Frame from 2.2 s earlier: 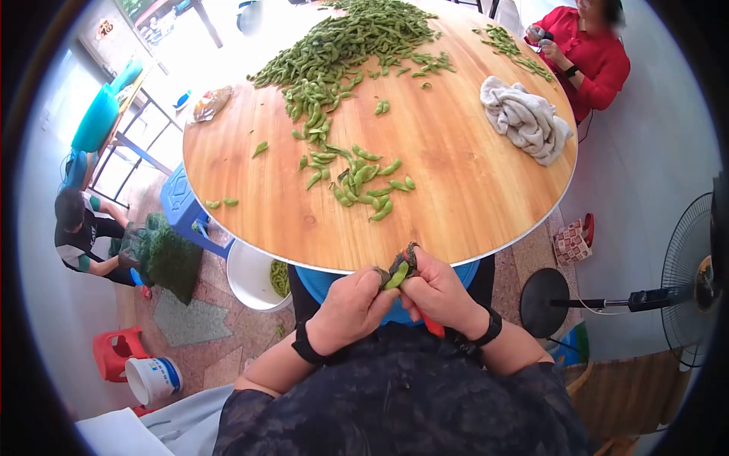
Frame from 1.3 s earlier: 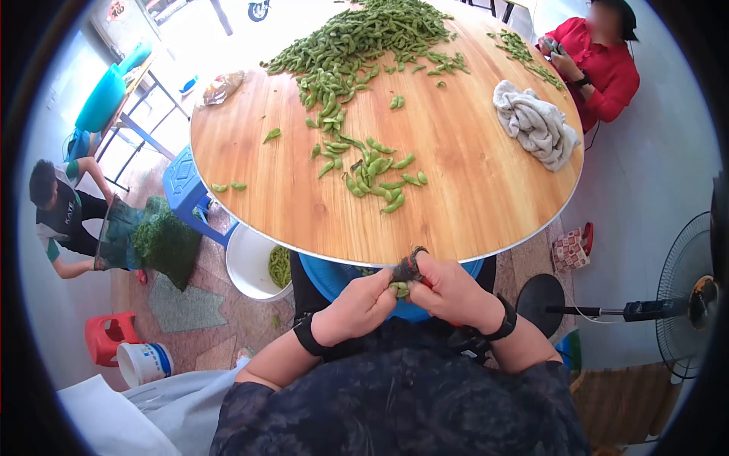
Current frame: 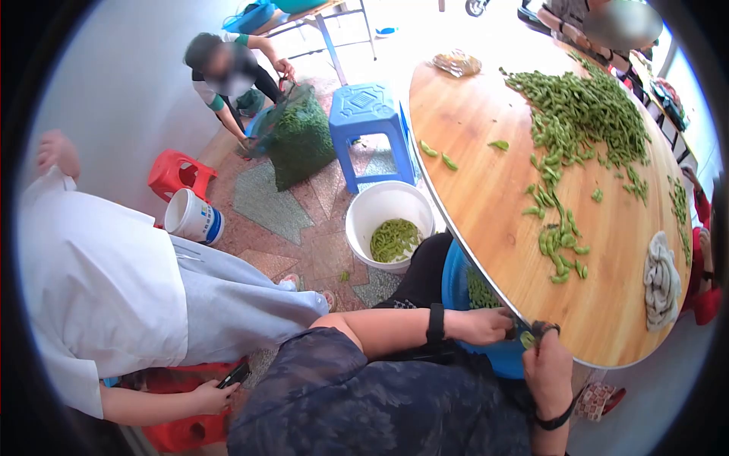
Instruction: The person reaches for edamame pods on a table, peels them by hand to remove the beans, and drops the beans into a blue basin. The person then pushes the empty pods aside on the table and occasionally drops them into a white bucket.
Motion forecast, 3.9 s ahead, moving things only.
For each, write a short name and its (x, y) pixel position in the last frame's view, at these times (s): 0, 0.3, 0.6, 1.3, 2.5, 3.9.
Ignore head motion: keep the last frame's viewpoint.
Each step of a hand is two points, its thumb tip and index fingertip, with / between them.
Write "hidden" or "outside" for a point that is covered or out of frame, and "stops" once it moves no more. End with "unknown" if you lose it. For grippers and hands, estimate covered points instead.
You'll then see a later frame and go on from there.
red-handled small knife: hidden hidden hidden (663, 318) (628, 293) (557, 329)
green edamame pod: (527, 339) (524, 344) (488, 304) hidden hidden hidden
left hand: (505, 333)/(511, 333) (507, 339)/(494, 338) (480, 301)/(470, 315) (490, 315)/(505, 300) (546, 316)/(547, 314) (538, 323)/(527, 323)
right hand: (534, 346)/(540, 335) (539, 345)/(545, 333) (540, 336)/(544, 328) (675, 272)/(675, 265) (635, 247)/(640, 229) (552, 332)/(555, 330)

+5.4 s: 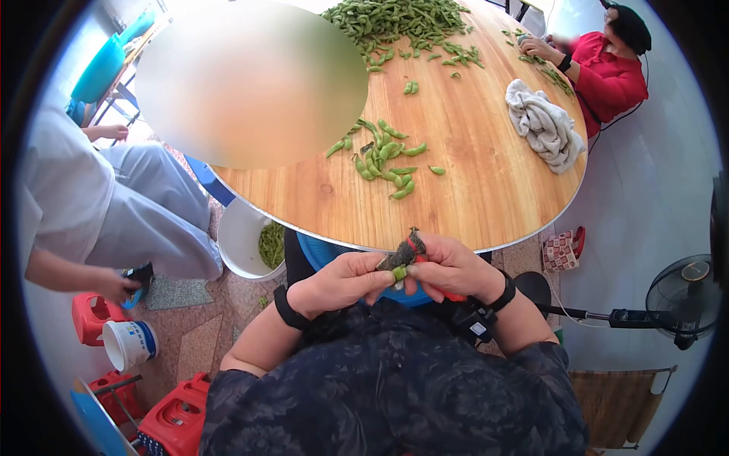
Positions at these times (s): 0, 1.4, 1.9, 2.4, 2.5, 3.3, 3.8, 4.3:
red-handled small knife: (449, 293) hidden hidden (416, 247) (413, 250) hidden hidden hidden
green edamame pod: (437, 170) (436, 171) (413, 205) (387, 246) (388, 247) (398, 263) (354, 261) hidden
left hand: (389, 273)/(392, 283) (243, 256)/(240, 244) (389, 256)/(395, 282) (383, 252)/(379, 267) (385, 256)/(378, 269) (390, 256)/(386, 271) (349, 267)/(344, 273) (298, 259)/(306, 270)
right hand: (410, 269)/(401, 268) (443, 175)/(448, 164) (406, 272)/(407, 259) (412, 255)/(412, 250) (410, 256)/(412, 252) (410, 263)/(412, 260) (413, 267)/(417, 252) (402, 204)/(392, 193)

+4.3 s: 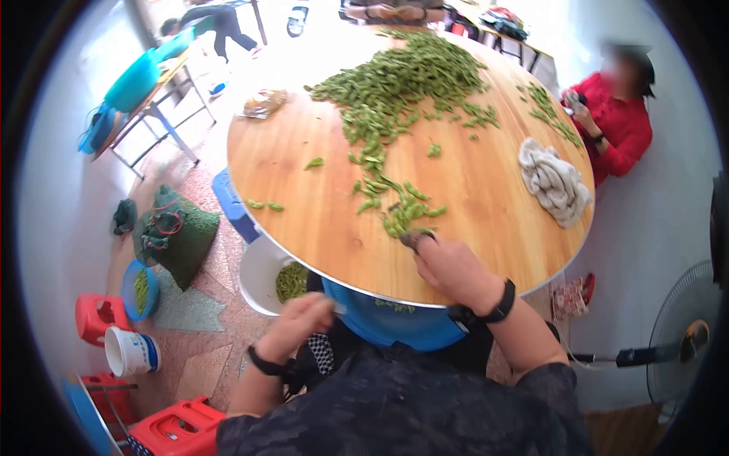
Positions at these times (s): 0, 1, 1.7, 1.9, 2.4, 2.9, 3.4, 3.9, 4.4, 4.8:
red-handled small knife: hidden (427, 308) (422, 315) (425, 314) (432, 313) (440, 311) (434, 314) (436, 313) (438, 312) (448, 267)
green edamame pod: (408, 241) (406, 304) (408, 315) (411, 320) (429, 321) (417, 306) (421, 307) (420, 312) (420, 317) hidden
left hand: (328, 303)/(334, 313) (404, 315)/(408, 316) (405, 322)/(396, 322) (404, 324)/(398, 331) (415, 322)/(404, 330) (408, 318)/(412, 327) (411, 320)/(400, 325) (414, 316)/(415, 323) (417, 317)/(415, 328) (285, 296)/(285, 292)
right hand: (424, 260)/(415, 250) (420, 312)/(420, 305) (418, 320)/(421, 312) (420, 323)/(418, 314) (430, 322)/(429, 319) (439, 315)/(442, 306) (433, 318)/(431, 315) (423, 326)/(416, 314) (429, 319)/(431, 309) (437, 271)/(445, 261)

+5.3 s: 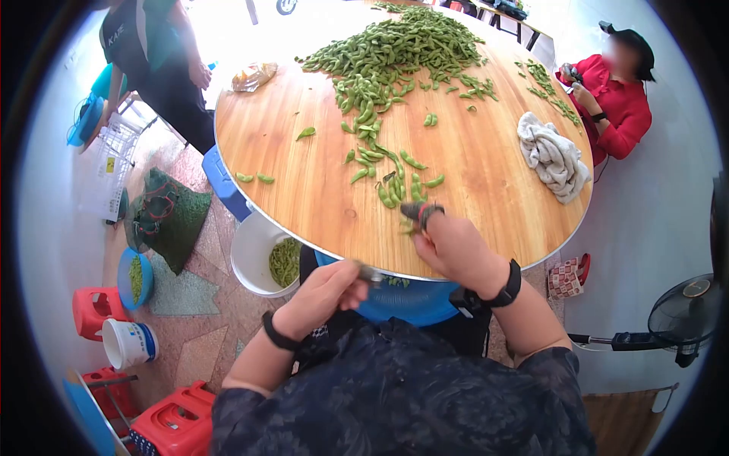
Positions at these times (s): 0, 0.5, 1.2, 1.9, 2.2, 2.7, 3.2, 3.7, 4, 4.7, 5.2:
red-handled small knife: (457, 236) (466, 232) (457, 286) (465, 287) (462, 290) (463, 297) (461, 302) (457, 311) (447, 310) (445, 312) (444, 297)
handful of edamame pods: (408, 225) (420, 229) (422, 245) (437, 251) (433, 250) (431, 254) (432, 259) (431, 271) (429, 281) (423, 261) (424, 270)
left hand: (353, 265)/(366, 272) (421, 241)/(422, 258) (416, 250)/(400, 208) (428, 254)/(430, 256) (424, 255)/(424, 261) (423, 260)/(420, 270) (422, 267)/(412, 276) (424, 282)/(424, 285) (420, 285)/(415, 285) (420, 277)/(400, 278) (420, 273)/(416, 294)
right hand: (422, 236)/(420, 220) (458, 227)/(455, 210) (444, 243)/(439, 243) (451, 250)/(445, 252) (447, 256)/(441, 256) (444, 264)/(436, 262) (441, 269)/(435, 266) (440, 275)/(435, 278) (439, 283)/(427, 280) (431, 270)/(427, 270) (431, 271)/(436, 269)

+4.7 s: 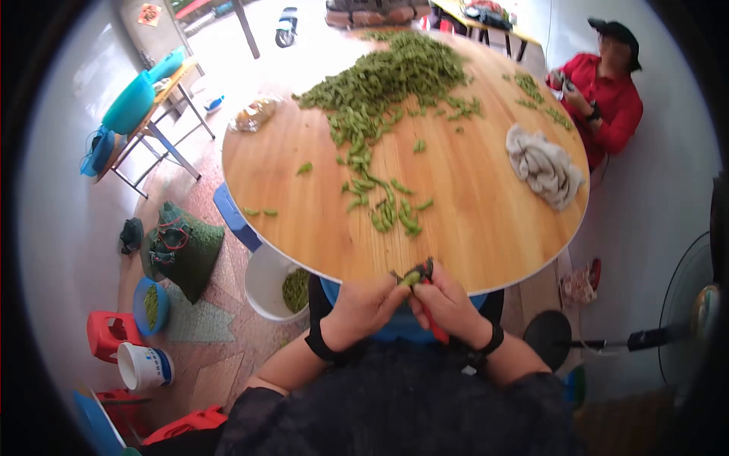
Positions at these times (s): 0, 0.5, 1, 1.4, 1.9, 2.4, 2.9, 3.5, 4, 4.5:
red-handled small knife: (434, 325) (433, 311) (432, 298) (448, 318) (446, 327) (441, 329) (429, 314) (434, 305) (438, 297) (441, 296)
handful of edamame pods: (410, 279) (412, 288) (412, 290) (409, 304) (406, 311) (399, 309) (406, 321) (394, 307) (406, 305) (407, 298)
left hand: (409, 294)/(391, 296) (407, 290)/(406, 310) (410, 300)/(396, 304) (408, 296)/(412, 310) (407, 301)/(414, 312) (397, 296)/(399, 319) (405, 321)/(403, 329) (390, 308)/(394, 321) (400, 305)/(406, 316) (404, 304)/(399, 310)
right hand: (418, 287)/(414, 287) (419, 288)/(423, 285) (421, 296)/(433, 295) (426, 301)/(421, 298) (421, 300)/(417, 303) (416, 306)/(417, 306) (417, 315)/(431, 311) (425, 311)/(435, 303) (417, 297)/(419, 296) (418, 289)/(419, 289)

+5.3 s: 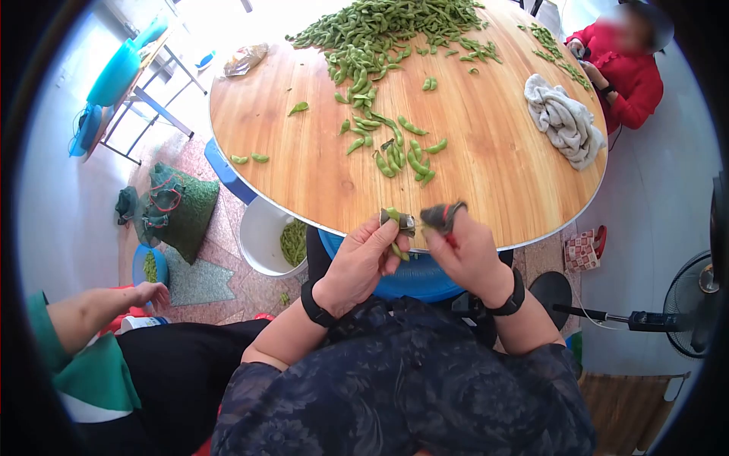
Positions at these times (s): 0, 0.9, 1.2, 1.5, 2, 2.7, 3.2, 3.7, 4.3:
red-handled small knife: (451, 239) (435, 238) (438, 243) (437, 245) (448, 254) (456, 280) (436, 258) (435, 244) (444, 232)
handful of edamame pods: (396, 234) (415, 237) (417, 242) (420, 246) (433, 268) (423, 279) (391, 238) (411, 242) (403, 237)
left hand: (393, 222)/(406, 231) (412, 246)/(405, 256) (411, 249)/(399, 260) (415, 251)/(406, 257) (429, 269)/(443, 279) (416, 281)/(413, 279) (373, 207)/(391, 214) (401, 237)/(416, 229) (403, 239)/(410, 244)
right hand: (427, 233)/(436, 225) (429, 244)/(431, 240) (437, 245)/(431, 244) (428, 250)/(431, 243) (439, 264)/(430, 260) (428, 281)/(421, 270) (406, 255)/(416, 237) (422, 243)/(431, 229) (438, 238)/(439, 226)

